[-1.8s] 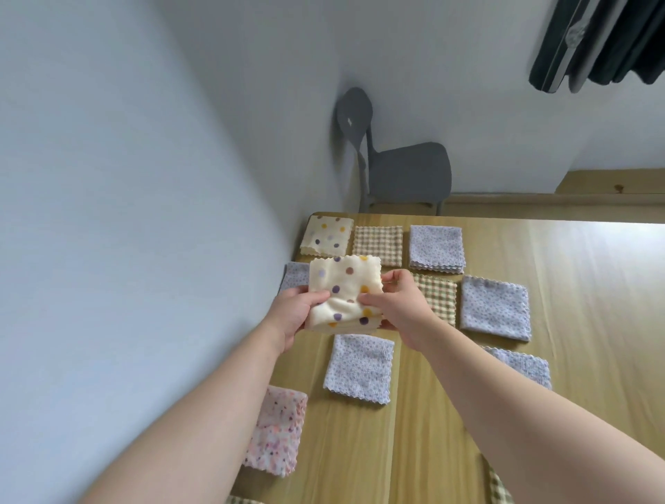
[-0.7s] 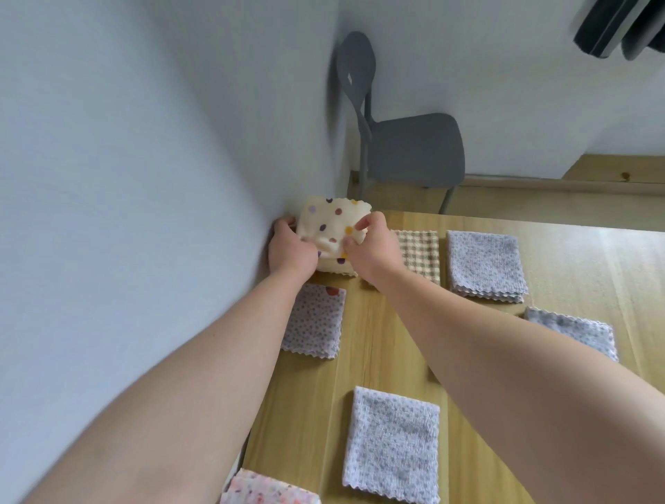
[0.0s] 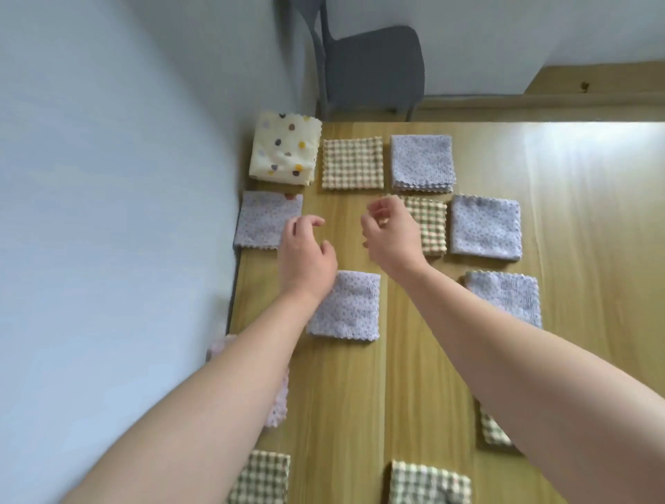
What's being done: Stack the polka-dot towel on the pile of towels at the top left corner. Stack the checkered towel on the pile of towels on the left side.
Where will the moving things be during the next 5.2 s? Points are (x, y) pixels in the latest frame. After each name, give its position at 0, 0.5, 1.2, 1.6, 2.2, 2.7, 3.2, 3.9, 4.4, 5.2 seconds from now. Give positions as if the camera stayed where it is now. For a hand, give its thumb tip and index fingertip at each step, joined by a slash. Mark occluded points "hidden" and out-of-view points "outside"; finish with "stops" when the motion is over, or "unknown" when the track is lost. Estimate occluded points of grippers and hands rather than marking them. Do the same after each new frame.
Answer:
brown checkered towel: (429, 488) (429, 488) (427, 497) outside outside (490, 479) (543, 426) (546, 421) (548, 440) (439, 325)
brown checkered towel: (495, 429) (495, 429) (495, 429) (495, 429) (495, 429) (495, 429) (495, 429) (523, 412) (543, 400) hidden
left hand: (323, 242)/(320, 221) (359, 458)/(364, 450) outside outside outside outside/(486, 487) (499, 436)/(522, 402) (499, 422)/(491, 387) (490, 411)/(479, 405) (397, 307)/(382, 276)
right hand: (364, 211)/(367, 207) (427, 410)/(419, 407) outside outside outside/(453, 503) (533, 494)/(519, 463) (569, 427)/(570, 411) (552, 418)/(555, 408) (541, 438)/(548, 384) (467, 313)/(475, 301)

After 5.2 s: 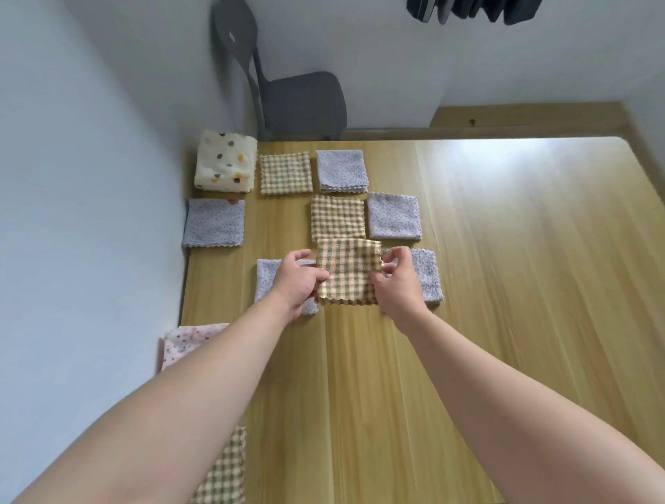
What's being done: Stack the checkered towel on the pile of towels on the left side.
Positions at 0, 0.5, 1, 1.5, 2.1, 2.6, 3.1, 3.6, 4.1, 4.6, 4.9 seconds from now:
brown checkered towel: (349, 270) (337, 199) (341, 185) (340, 186) (334, 178) (336, 180) (336, 180) (336, 180) (336, 180) hidden hidden
brown checkered towel: (286, 173) (286, 173) (286, 173) (286, 173) (285, 173) (277, 204) (293, 218) (315, 204) (338, 206) (340, 213) (338, 212)
left hand: (326, 276)/(313, 256) (315, 227)/(326, 217) (318, 213)/(328, 204) (317, 214)/(325, 206) (276, 208)/(281, 182) (262, 216)/(266, 219) (272, 224)/(272, 225) (294, 203)/(308, 214) (320, 202)/(317, 201) (321, 209)/(309, 206) (334, 204)/(314, 213)
right hand: (378, 272)/(382, 262) (371, 225)/(350, 213) (364, 213)/(352, 202) (358, 221)/(350, 207) (338, 210)/(331, 198) (317, 225)/(307, 217) (286, 193)/(288, 216) (329, 204)/(327, 201) (358, 199)/(360, 211) (361, 211)/(368, 223) (358, 213)/(363, 225)

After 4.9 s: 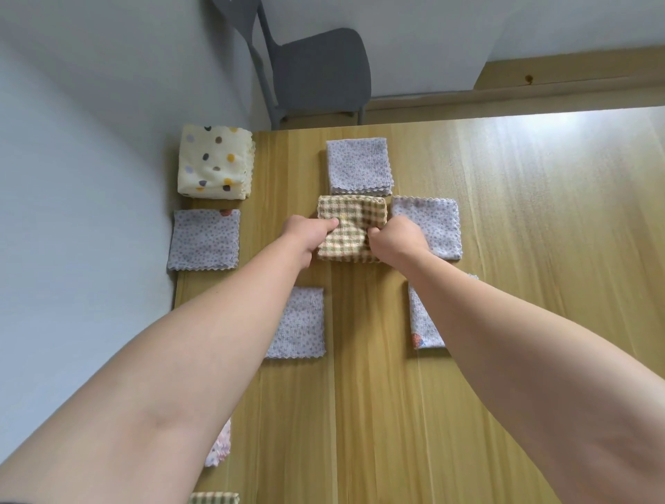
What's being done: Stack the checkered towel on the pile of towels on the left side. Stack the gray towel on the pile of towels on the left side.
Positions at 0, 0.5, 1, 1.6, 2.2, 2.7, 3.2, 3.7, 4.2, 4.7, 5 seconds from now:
brown checkered towel: (351, 227) (335, 236) (303, 368) outside outside outside outside outside stops
gray speckled towel: (426, 321) (426, 321) (426, 321) (426, 321) (426, 321) (426, 321) (426, 321) (426, 321) (426, 321) (448, 312) (435, 317)
left hand: (346, 218)/(322, 225) (325, 223)/(324, 229) (278, 352)/(283, 341) outside outside outside outside outside/(277, 484) (431, 399)/(426, 381) (424, 359)/(411, 334) (418, 334)/(404, 332)
right hand: (377, 227)/(383, 245) (358, 239)/(361, 256) (332, 370)/(314, 347) outside outside outside outside (320, 495)/(342, 477) (499, 362)/(502, 388) (459, 311)/(482, 309) (449, 319)/(460, 317)

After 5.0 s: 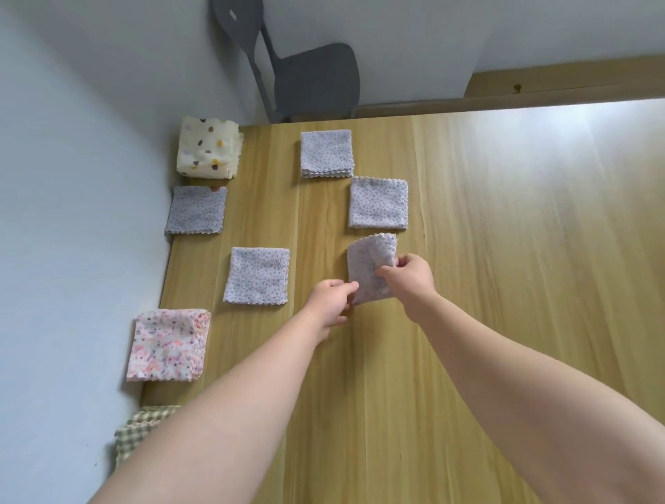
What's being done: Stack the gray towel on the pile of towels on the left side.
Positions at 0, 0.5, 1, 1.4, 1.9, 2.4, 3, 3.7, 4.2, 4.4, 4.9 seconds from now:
gray speckled towel: (372, 268) (314, 273) (259, 276) (261, 274) (265, 276) (253, 273) (253, 273) (253, 273) (253, 273) (253, 273) hidden
gray speckled towel: (378, 203) (378, 203) (378, 203) (378, 203) (378, 203) (380, 202) (365, 248) (318, 251) (262, 271) (263, 270) (268, 274)
left hand: (357, 282)/(351, 284) (293, 272)/(295, 269) (235, 276)/(237, 270) (234, 270)/(228, 259) (247, 283)/(257, 254) (304, 250)/(318, 232) (339, 286)/(354, 259) (299, 261)/(286, 244) (230, 286)/(238, 256) (228, 287)/(235, 255) (227, 287)/(230, 252)
right hand: (384, 271)/(392, 269) (323, 282)/(328, 273) (270, 285)/(283, 271) (276, 278)/(289, 260) (274, 277)/(277, 259) (355, 229)/(356, 220) (376, 259)/(397, 257) (334, 253)/(337, 239) (284, 275)/(266, 266) (285, 285)/(270, 264) (276, 285)/(273, 266)

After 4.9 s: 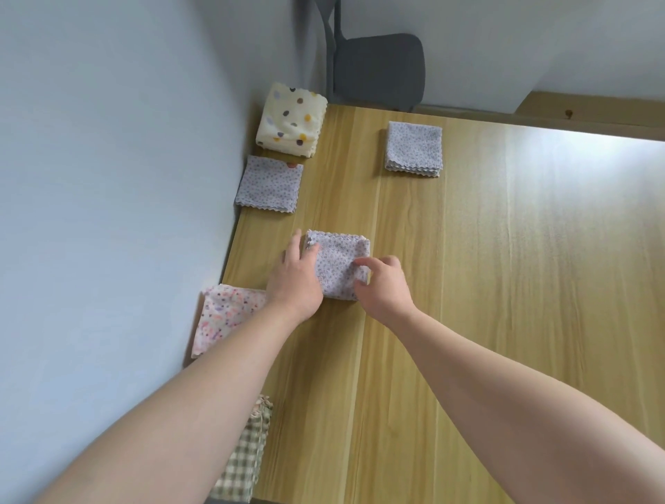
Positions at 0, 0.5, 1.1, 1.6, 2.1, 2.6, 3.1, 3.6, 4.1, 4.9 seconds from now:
gray speckled towel: (339, 265) (343, 265) (337, 282) (337, 282) (337, 282) (337, 282) (337, 282) hidden hidden hidden
gray speckled towel: (414, 148) (414, 148) (414, 147) (406, 199) (413, 202) (392, 200) (337, 254) (338, 265) (338, 265) (279, 168)
left hand: (308, 274)/(313, 237) (330, 268)/(334, 238) (361, 220)/(371, 204) (370, 211)/(390, 189) (389, 222)/(406, 210) (381, 195)/(372, 205) (314, 247)/(312, 205) (314, 258)/(317, 237) (321, 263)/(317, 261) (251, 157)/(236, 139)
right hand: (361, 280)/(356, 259) (357, 267)/(352, 256) (419, 191)/(413, 156) (424, 191)/(425, 184) (432, 197)/(444, 191) (422, 184)/(406, 169) (364, 250)/(359, 232) (358, 272)/(367, 250) (345, 271)/(353, 267) (286, 173)/(302, 168)

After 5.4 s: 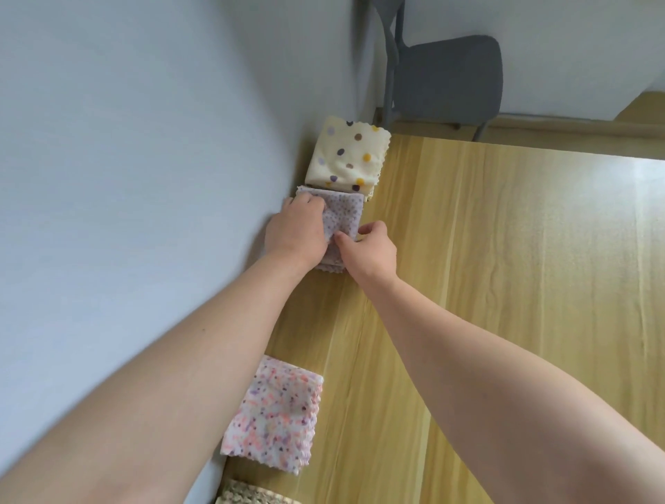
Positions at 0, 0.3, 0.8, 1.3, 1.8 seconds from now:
gray speckled towel: (331, 223) (328, 240) (313, 272) (304, 284) (304, 284)
pink floral towel: (275, 414) (275, 414) (275, 414) (272, 437) (272, 428)
left hand: (322, 224)/(320, 203) (318, 247)/(317, 222) (289, 294)/(297, 259) (292, 437)/(279, 379) (292, 414)/(281, 368)
right hand: (340, 230)/(362, 229) (329, 256)/(350, 248) (329, 286)/(356, 279) (313, 382)/(328, 366) (339, 409)/(344, 403)

